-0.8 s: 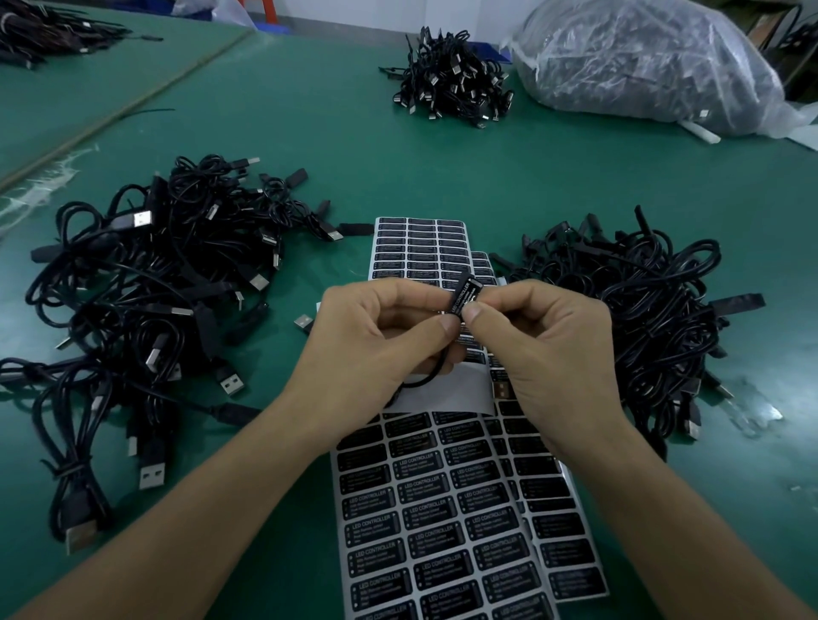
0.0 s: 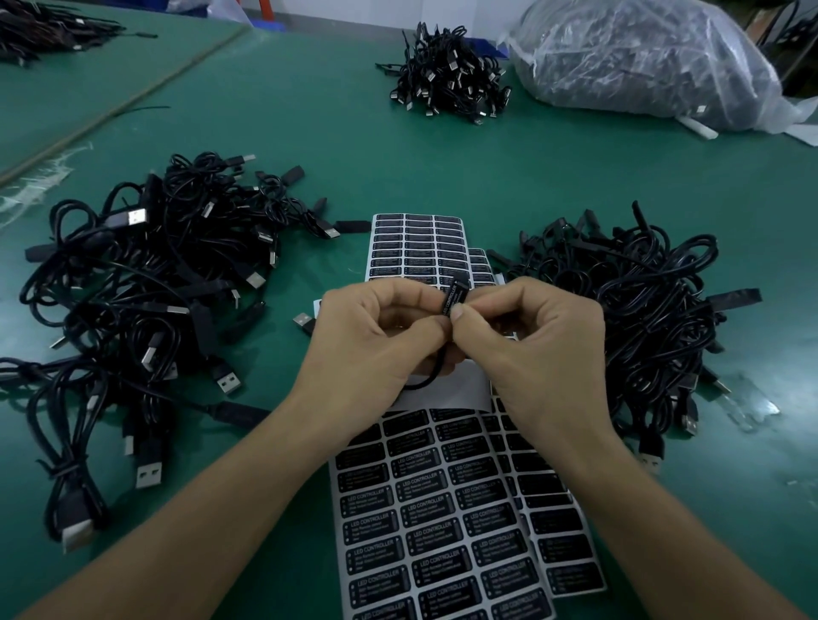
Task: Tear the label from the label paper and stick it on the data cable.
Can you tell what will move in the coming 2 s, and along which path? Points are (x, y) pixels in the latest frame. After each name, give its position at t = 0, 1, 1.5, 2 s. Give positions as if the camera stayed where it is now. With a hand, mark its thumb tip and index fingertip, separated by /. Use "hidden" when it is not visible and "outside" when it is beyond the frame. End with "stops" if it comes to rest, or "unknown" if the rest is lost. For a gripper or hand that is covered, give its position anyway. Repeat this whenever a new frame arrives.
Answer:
black USB data cable: (435, 362) (430, 337) (439, 310) (449, 281)
small black printed label: (455, 295) (453, 308) (374, 256) (287, 199)
right hand: (453, 307)/(456, 316) (463, 283)/(453, 294) (379, 362)/(390, 281) (443, 304)/(452, 322)

